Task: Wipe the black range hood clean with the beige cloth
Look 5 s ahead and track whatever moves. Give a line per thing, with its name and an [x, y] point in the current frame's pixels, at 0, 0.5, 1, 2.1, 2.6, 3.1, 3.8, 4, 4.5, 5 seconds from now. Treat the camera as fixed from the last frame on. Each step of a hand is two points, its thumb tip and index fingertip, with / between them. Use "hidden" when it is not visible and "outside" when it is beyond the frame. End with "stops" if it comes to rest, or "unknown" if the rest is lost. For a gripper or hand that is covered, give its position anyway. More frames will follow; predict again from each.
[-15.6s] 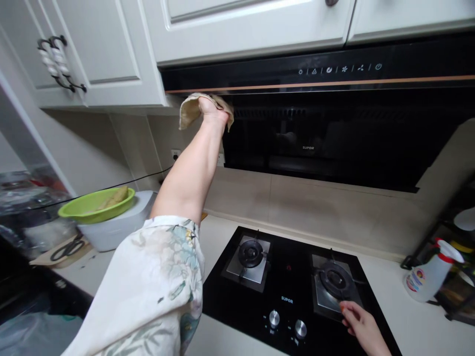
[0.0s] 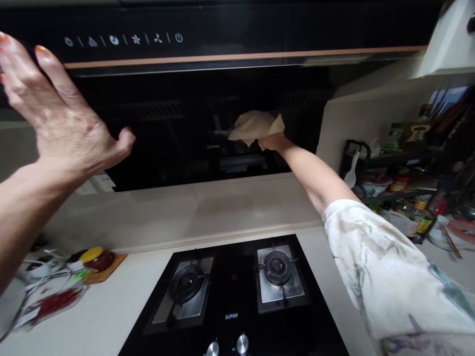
beige cloth: [256, 127] [312, 124] hidden hidden [279, 115] [248, 126] [262, 145] [299, 138] [272, 116] [180, 149]
right hand: [249, 129]/[251, 130] [291, 120]/[298, 114] unknown

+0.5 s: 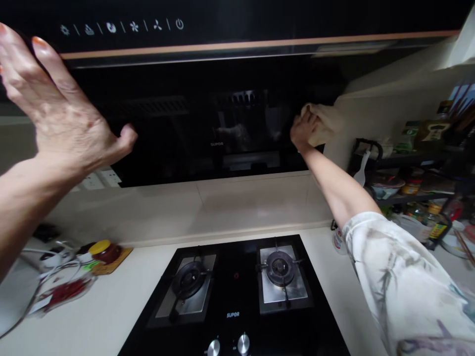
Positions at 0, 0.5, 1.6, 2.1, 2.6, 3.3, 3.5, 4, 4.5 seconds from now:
beige cloth: [321, 122] hidden hidden [285, 112] [254, 124] [267, 143] [305, 137] [279, 113] [184, 147]

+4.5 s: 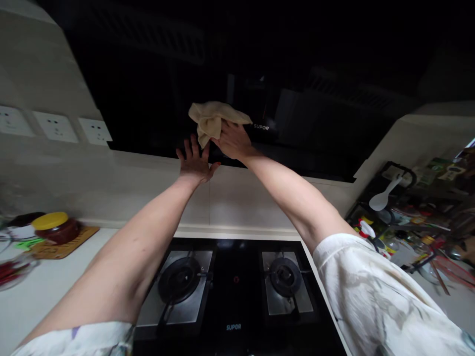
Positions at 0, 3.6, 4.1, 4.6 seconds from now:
beige cloth: [215, 119] hidden [284, 151] [303, 156]

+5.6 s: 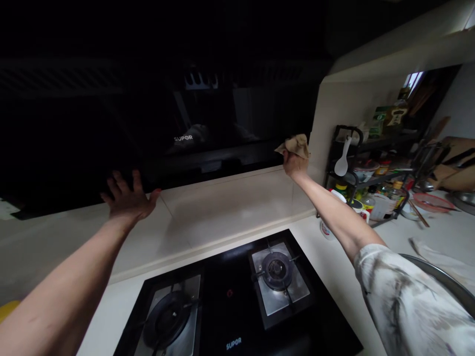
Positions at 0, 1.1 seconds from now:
beige cloth: [295, 146] [184, 157]
right hand: [284, 150]/[287, 145] [156, 162]/[165, 159]

